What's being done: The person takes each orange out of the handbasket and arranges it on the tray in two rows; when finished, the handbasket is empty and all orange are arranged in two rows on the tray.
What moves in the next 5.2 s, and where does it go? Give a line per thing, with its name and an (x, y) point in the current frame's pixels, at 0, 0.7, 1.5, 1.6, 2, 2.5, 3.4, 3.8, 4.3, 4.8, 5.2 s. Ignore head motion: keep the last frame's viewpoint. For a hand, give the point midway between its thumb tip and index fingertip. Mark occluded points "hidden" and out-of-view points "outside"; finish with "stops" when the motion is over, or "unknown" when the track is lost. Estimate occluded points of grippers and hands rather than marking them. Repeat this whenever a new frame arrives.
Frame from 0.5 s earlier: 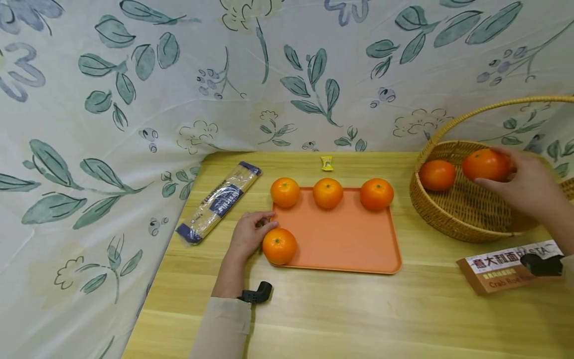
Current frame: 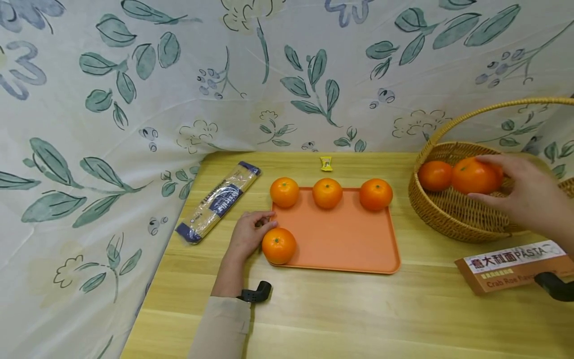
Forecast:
orange: (477, 177) (421, 209) (342, 243) (336, 243) (328, 246) (324, 250) stops
right hand: (481, 178) (428, 214) (350, 245) (344, 245) (336, 248) (332, 252) (351, 237) (388, 225) (440, 187) (442, 173) (440, 169)

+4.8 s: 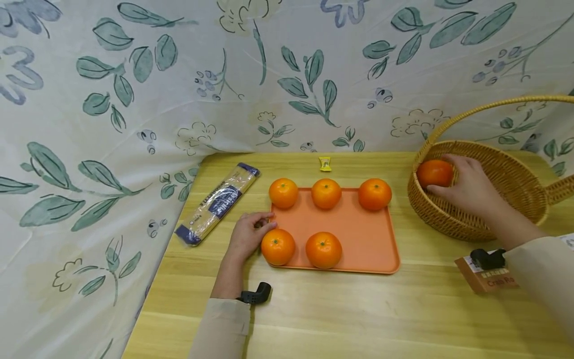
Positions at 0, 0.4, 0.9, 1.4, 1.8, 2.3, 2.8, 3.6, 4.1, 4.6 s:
orange: (435, 175) (434, 173) (433, 173) (434, 173) (442, 170) (452, 177) (434, 205) (383, 246) stops
right hand: (441, 172) (439, 168) (435, 170) (435, 171) (445, 167) (451, 174) (432, 205) (388, 244) (384, 243) (384, 248)

